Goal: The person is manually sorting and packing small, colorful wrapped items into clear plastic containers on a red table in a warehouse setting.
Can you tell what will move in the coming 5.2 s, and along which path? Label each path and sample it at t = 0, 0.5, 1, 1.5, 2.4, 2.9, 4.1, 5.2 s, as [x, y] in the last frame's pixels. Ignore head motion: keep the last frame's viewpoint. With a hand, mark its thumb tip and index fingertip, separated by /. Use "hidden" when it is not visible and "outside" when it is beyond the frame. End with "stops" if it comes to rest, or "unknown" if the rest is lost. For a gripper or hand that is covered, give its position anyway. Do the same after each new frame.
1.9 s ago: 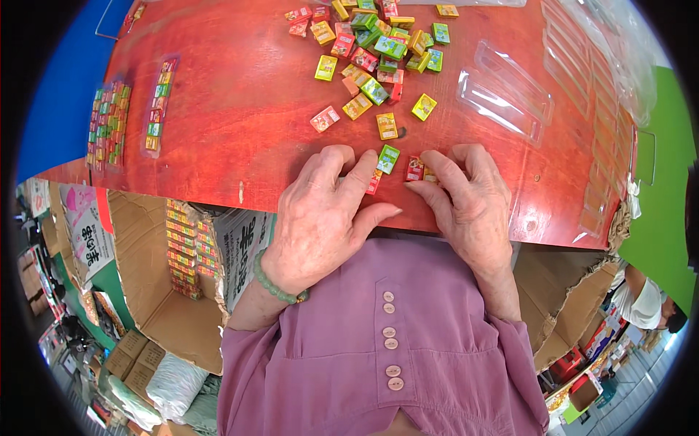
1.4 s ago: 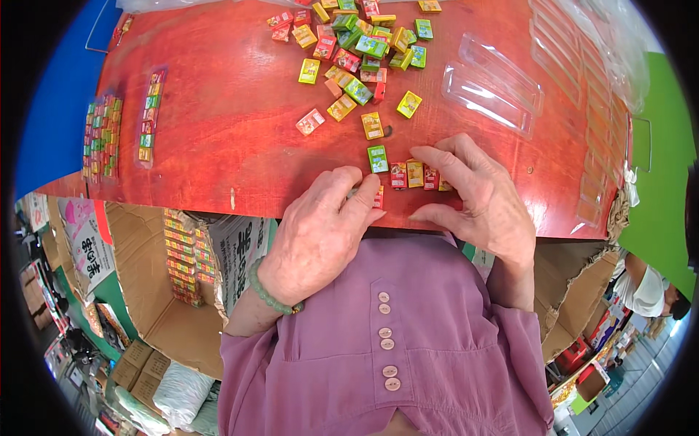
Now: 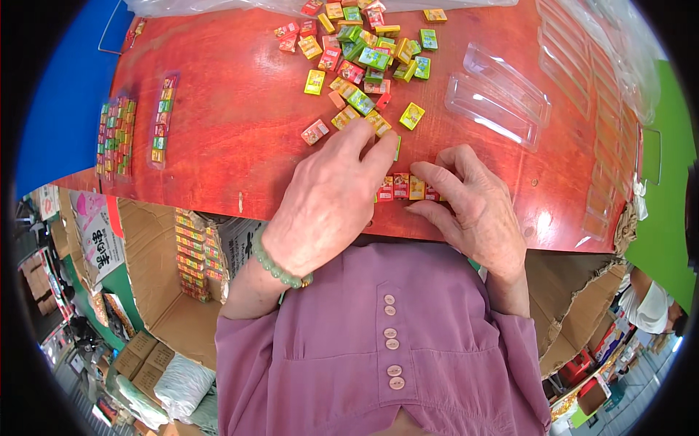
small green candy box: [395, 148] [390, 143] [398, 151] [407, 142] [407, 145] [414, 146] [421, 172] [392, 178]
small red candy box: [401, 185] [401, 184] [401, 187] [399, 179] [395, 164] [397, 166] [394, 167] [383, 177]
small red candy box: [386, 187] [387, 184] hidden hidden hidden hidden [374, 166] hidden
small orange candy box: [416, 186] [417, 187] [422, 180] [420, 160] [420, 151] [426, 150] [437, 173] [485, 158]
small red candy box: [431, 191] [432, 191] [435, 185] [429, 167] [429, 159] [431, 157] [437, 172] hidden
left hand: [371, 172]/[386, 134] [388, 192]/[393, 142] [390, 202]/[396, 173] [385, 179]/[393, 136] [384, 178]/[405, 123] [385, 180]/[410, 130] [363, 212]/[379, 135] [371, 193]/[384, 160]
right hand: [417, 210]/[419, 167] [416, 206]/[418, 170] [424, 197]/[425, 167] [421, 175]/[427, 145] [418, 168]/[420, 131] [420, 166]/[426, 133] [440, 206]/[440, 147] [409, 195]/[409, 161]

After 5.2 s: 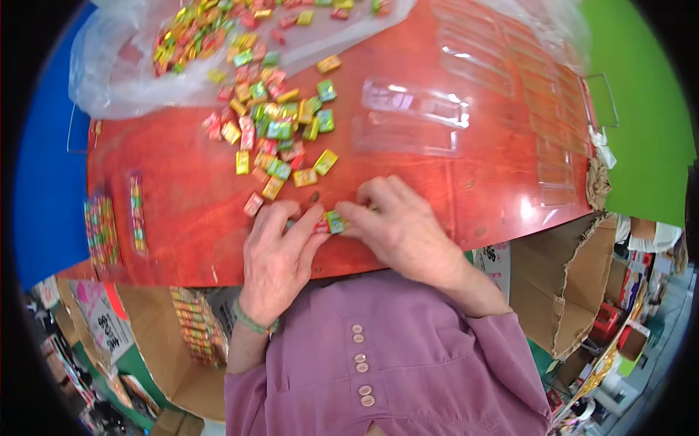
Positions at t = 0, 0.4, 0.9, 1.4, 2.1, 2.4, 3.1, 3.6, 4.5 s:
clear plastic tray: [406, 136] [406, 136] [406, 136] [417, 135] [437, 190] [407, 210] [138, 196] [135, 210] [135, 210]
small green candy box: [335, 222] [411, 169] [414, 133] [412, 133] hidden hidden [138, 207] stops
small red candy box: [322, 226] [401, 167] [403, 132] [402, 131] hidden hidden hidden [135, 220] [135, 220]
small red candy box: hidden hidden [393, 132] hidden hidden hidden hidden [136, 231] [136, 231]
small orange candy box: [411, 180] [426, 170] [428, 135] [427, 133] hidden hidden hidden [133, 198] [133, 198]
small red candy box: hidden hidden [442, 137] [442, 133] hidden hidden hidden [132, 188] [132, 188]
small orange candy box: [272, 187] [272, 187] [272, 187] [272, 187] [272, 187] [272, 187] [272, 187] [272, 187] [288, 225]
small pink candy box: [253, 204] [253, 204] [253, 204] [253, 204] [253, 204] [253, 204] [253, 204] [257, 210] [263, 221]
left hand: [321, 239]/[322, 209] [388, 178]/[393, 150] [393, 150]/[392, 117] [395, 200]/[391, 135] [409, 215]/[413, 176] [379, 246]/[384, 205] [146, 219]/[130, 211] [268, 199]/[252, 158] [295, 226]/[288, 205]
right hand: [357, 232]/[345, 203] [422, 185]/[423, 154] [427, 152]/[432, 119] [421, 192]/[440, 138] [440, 217]/[446, 185] [410, 241]/[410, 208] [364, 253]/[364, 225] [324, 158]/[303, 137] [376, 201]/[379, 183]

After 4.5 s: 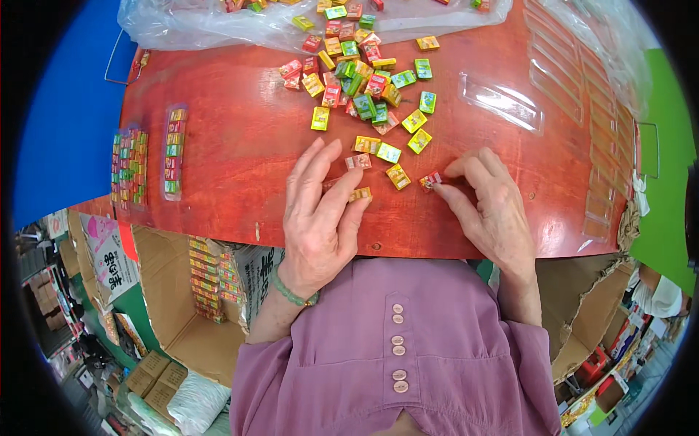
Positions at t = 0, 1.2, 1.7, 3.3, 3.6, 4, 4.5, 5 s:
small orange candy box: [399, 177] [399, 188] [403, 180] [413, 184] [413, 184] [414, 184] [414, 184] [424, 184]
small red candy box: [430, 181] [416, 189] [420, 181] [425, 183] [426, 184] [427, 185] [428, 186] hidden
small green candy box: [389, 153] [389, 153] [389, 153] [389, 153] [389, 153] [389, 153] [389, 153] [404, 179]
small green candy box: hidden [372, 106] [372, 106] [371, 108] [357, 173] [336, 198] hidden hidden
small pink candy box: [330, 185] hidden hidden hidden hidden [320, 205] hidden hidden
left hand: [359, 198]/[359, 174] [369, 213]/[366, 176] [369, 212]/[355, 177] [358, 208]/[353, 180] [354, 212]/[341, 175] [334, 218]/[321, 171] [361, 215]/[357, 169] [364, 200]/[360, 170]
right hand: [445, 189]/[451, 172] [405, 200]/[405, 172] [402, 197]/[414, 164] [387, 115]/[368, 98] [365, 180]/[350, 158] [349, 218]/[343, 198] [411, 214]/[419, 169] [414, 196]/[419, 166]

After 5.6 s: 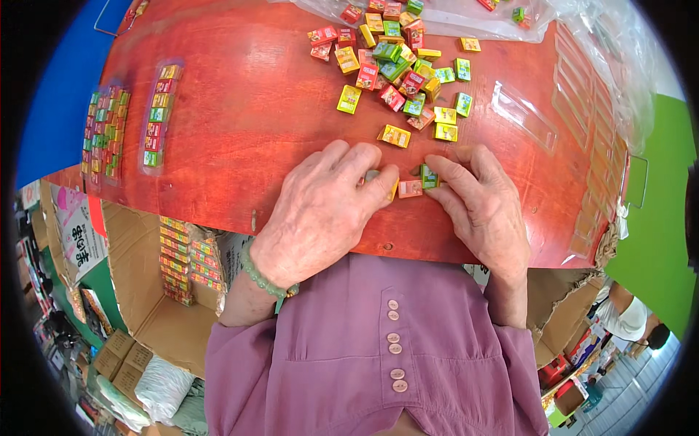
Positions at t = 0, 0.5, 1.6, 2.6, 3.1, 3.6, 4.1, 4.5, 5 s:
clear plastic tray: [524, 114] [524, 114] [524, 114] [517, 116] [527, 140] [461, 212] [190, 125] [161, 96] [158, 114]
small orange candy box: hidden hidden hidden [536, 124] [510, 163] [474, 210] hidden hidden hidden
small red candy box: hidden hidden hidden hidden hidden [485, 210] [203, 95] hidden hidden
small orange candy box: [392, 190] [402, 202] hidden [508, 108] hidden hidden hidden hidden hidden
small pink candy box: [411, 189] [418, 204] [550, 131] [539, 121] hidden hidden hidden hidden hidden
small green candy box: [429, 177] [439, 205] [546, 133] [537, 123] [507, 164] [464, 215] [188, 129] hidden hidden
small green candy box: [372, 178] [380, 190] hidden [495, 100] hidden hidden hidden hidden hidden
small yellow candy box: [348, 99] [348, 99] [348, 99] [348, 99] [348, 99] [348, 99] [348, 99] [348, 99] [375, 125]
left hand: [375, 200]/[390, 169] [379, 216]/[399, 183] [521, 126]/[524, 108] [481, 132]/[495, 108] [502, 143]/[513, 117] [424, 232]/[442, 198] [192, 166]/[176, 138] [158, 124]/[147, 110] [347, 123]/[364, 67]
right hand: [433, 193]/[434, 160] [445, 220]/[447, 191] [528, 141]/[538, 115] [520, 151]/[534, 130] [526, 168]/[535, 150] [478, 242]/[485, 228] [451, 219]/[454, 204] [455, 219]/[461, 205] [435, 125]/[422, 86]

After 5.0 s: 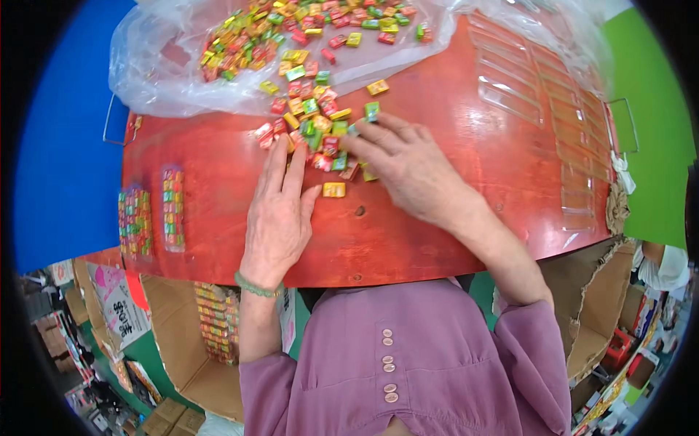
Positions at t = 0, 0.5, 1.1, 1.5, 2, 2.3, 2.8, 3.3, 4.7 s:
small orange candy box: [334, 190] [334, 190] [349, 207] [337, 212] [337, 212] [337, 212] [337, 212] [339, 213] [351, 221]
small yellow candy box: hidden [339, 174] [339, 174] [339, 174] [335, 207] [336, 208] [337, 215] [348, 219] hidden
small yellow candy box: [313, 186] [336, 199] [312, 211] [297, 218] hidden hidden hidden hidden hidden
small green candy box: hidden [417, 159] [422, 170] [433, 190] [438, 192] [436, 191] [419, 207] [405, 209] hidden
small green candy box: hidden [416, 177] [414, 190] [414, 190] [414, 190] [414, 190] [414, 190] [411, 201] [404, 196]
small yellow candy box: hidden [395, 201] [395, 201] [395, 201] [395, 201] [395, 201] [395, 201] [395, 199] [403, 221]
left hand: [305, 187]/[300, 142] [338, 227]/[331, 183] [342, 197]/[349, 174] [311, 222]/[299, 202] [335, 226]/[328, 198] [339, 223]/[329, 197] [341, 229]/[329, 206] [352, 232]/[340, 205] [365, 237]/[357, 210]
right hand: [376, 165]/[351, 139] [429, 191]/[420, 172] [420, 176]/[417, 167] [440, 197]/[433, 177] [435, 207]/[421, 177] [434, 203]/[427, 182] [415, 217]/[413, 196] [394, 213]/[405, 186] [408, 235]/[403, 210]

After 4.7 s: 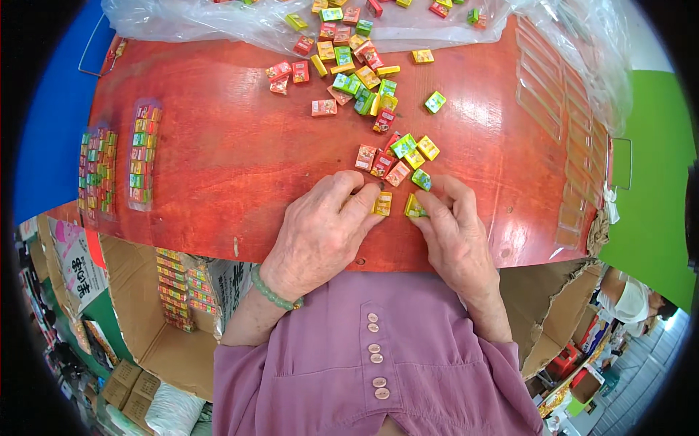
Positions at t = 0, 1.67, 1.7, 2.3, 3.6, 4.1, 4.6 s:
small orange candy box: [382, 204] [379, 202] [379, 203] [382, 207] [404, 206] [544, 139] [536, 105]
small green candy box: [422, 180] [419, 180] [419, 180] [400, 188] [382, 200] [526, 135] [526, 106]
small yellow candy box: [415, 206] [445, 171] [445, 171] hidden hidden hidden hidden
small orange candy box: [428, 147] [431, 173] [430, 174] [414, 192] hidden [550, 148] [543, 116]
left hand: [374, 218]/[373, 187] [375, 215]/[374, 187] [375, 215]/[375, 186] [375, 213]/[376, 178] [363, 213]/[372, 187] [512, 133]/[518, 117] [516, 104]/[517, 92]
right hand: [415, 222]/[419, 195] [442, 190]/[432, 158] [439, 194]/[430, 160] [412, 198]/[406, 170] [404, 211]/[404, 196] [527, 155]/[535, 132] [528, 121]/[534, 103]

